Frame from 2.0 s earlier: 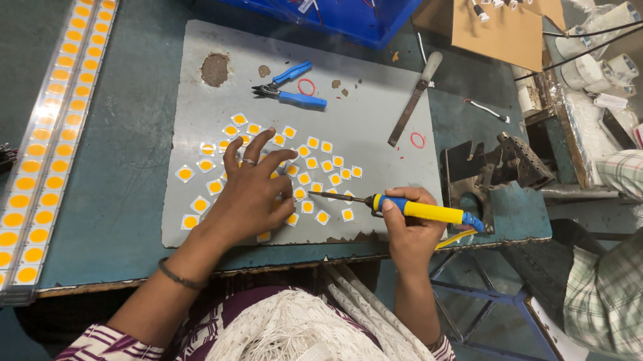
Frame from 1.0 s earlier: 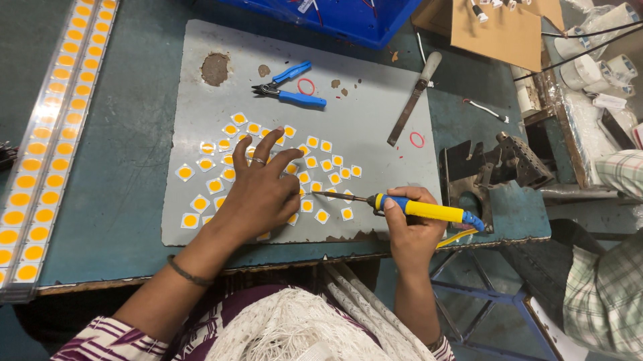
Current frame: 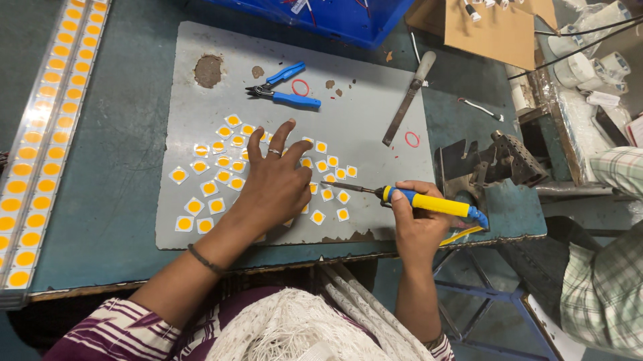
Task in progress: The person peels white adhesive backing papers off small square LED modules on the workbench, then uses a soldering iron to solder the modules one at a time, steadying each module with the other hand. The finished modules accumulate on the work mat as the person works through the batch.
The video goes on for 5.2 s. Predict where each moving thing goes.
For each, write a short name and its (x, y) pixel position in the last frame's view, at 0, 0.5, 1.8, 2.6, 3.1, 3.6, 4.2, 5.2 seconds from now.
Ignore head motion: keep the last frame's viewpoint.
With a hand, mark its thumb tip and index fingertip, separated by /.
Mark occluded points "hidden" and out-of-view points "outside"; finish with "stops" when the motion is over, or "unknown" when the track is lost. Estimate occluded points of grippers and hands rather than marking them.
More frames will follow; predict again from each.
yellow and blue soldering iron: (416, 200) (413, 201) (422, 211) (436, 213) (424, 179) (416, 157) (408, 160) (396, 159)
short thin solder wire: hidden hidden hidden hidden hidden (301, 125) (292, 130) (305, 139)
left hand: (302, 188)/(295, 189) (301, 188)/(295, 189) (276, 180)/(276, 172) (308, 124)/(304, 121) (299, 135)/(297, 134) (290, 126)/(286, 123) (278, 131)/(280, 128) (296, 141)/(292, 141)
right hand: (395, 193)/(402, 186) (391, 195)/(397, 187) (406, 205)/(417, 193) (421, 206)/(432, 195) (415, 170)/(418, 163) (406, 147)/(409, 145) (398, 153)/(400, 150) (383, 153)/(387, 150)

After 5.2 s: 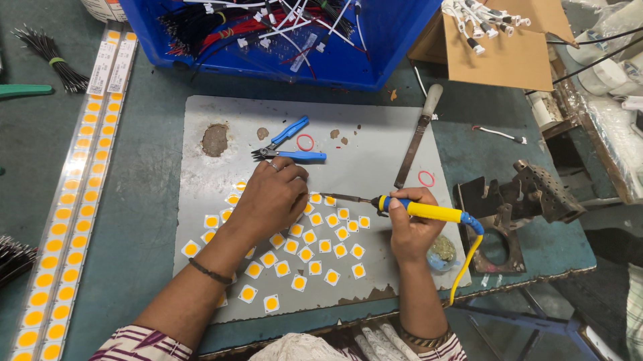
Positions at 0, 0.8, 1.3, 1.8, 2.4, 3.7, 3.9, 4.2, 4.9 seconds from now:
yellow and blue soldering iron: (409, 208) (403, 210) (405, 210) (417, 203) (415, 205) (416, 205) (429, 208) (420, 207) (430, 210)
left hand: (304, 197)/(300, 197) (292, 199)/(290, 198) (295, 198)/(293, 199) (306, 194)/(303, 193) (305, 194)/(302, 193) (319, 197)/(315, 194) (319, 192)/(316, 188) (314, 189)/(314, 183) (321, 201)/(318, 197)
right hand: (395, 202)/(399, 198) (388, 205)/(392, 201) (392, 204)/(394, 200) (402, 196)/(405, 194) (400, 198)/(402, 194) (403, 198)/(404, 196) (416, 200)/(417, 199) (407, 200)/(408, 198) (416, 205)/(418, 202)

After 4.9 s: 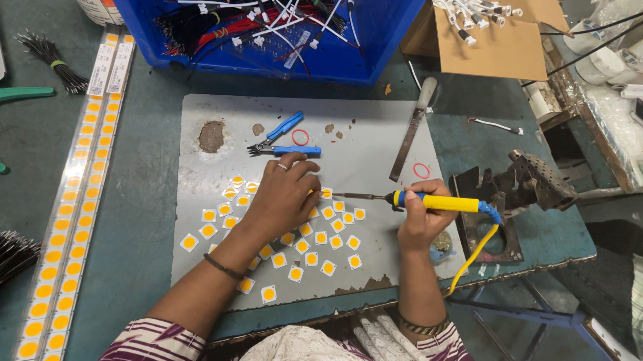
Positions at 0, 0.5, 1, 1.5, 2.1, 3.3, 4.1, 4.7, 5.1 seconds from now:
left hand: (317, 195)/(314, 191) (319, 200)/(316, 197) (320, 199)/(316, 196) (320, 199)/(316, 195) (324, 203)/(322, 199) (312, 215)/(308, 214) (314, 212)/(310, 212) (328, 219)/(323, 216) (328, 219)/(323, 218)
right hand: (410, 195)/(412, 192) (408, 195)/(410, 193) (407, 195)/(409, 193) (412, 196)/(413, 194) (413, 199)/(414, 197) (405, 204)/(406, 198) (406, 205)/(407, 199) (417, 207)/(417, 201) (418, 208)/(419, 201)

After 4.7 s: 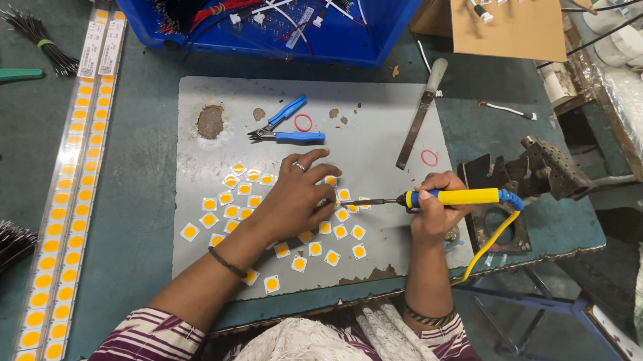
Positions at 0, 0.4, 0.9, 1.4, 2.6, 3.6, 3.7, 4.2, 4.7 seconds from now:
yellow and blue soldering iron: (438, 198) (441, 198) (442, 198) (456, 194) (441, 194) (440, 196) (440, 195) (445, 196) (480, 201)
left hand: (332, 208)/(327, 205) (332, 208)/(327, 207) (329, 205)/(324, 201) (342, 199)/(337, 196) (341, 201)/(336, 199) (341, 208)/(338, 202) (341, 209)/(338, 202) (339, 195)/(336, 192) (319, 171)/(316, 167)
right hand: (425, 197)/(425, 190) (426, 197)/(426, 190) (428, 196)/(428, 190) (443, 189)/(442, 188) (429, 191)/(429, 188) (427, 194)/(428, 191) (427, 194)/(427, 191) (433, 194)/(433, 190) (470, 192)/(469, 186)

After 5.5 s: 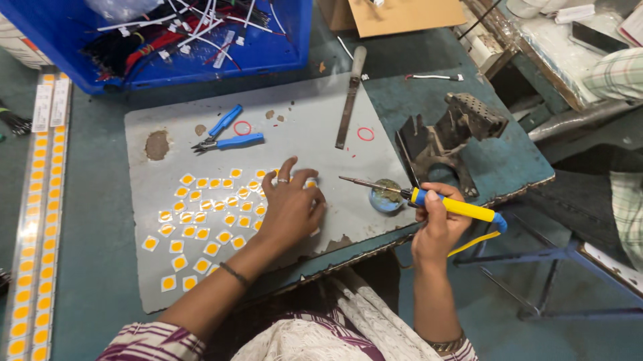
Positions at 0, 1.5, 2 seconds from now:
yellow and blue soldering iron: (442, 203) (395, 219) (382, 199)
left hand: (320, 208)/(319, 205) (219, 293)/(194, 279) (222, 292)/(199, 277)
right hand: (431, 193)/(429, 189) (378, 210)/(384, 205) (364, 192)/(369, 184)

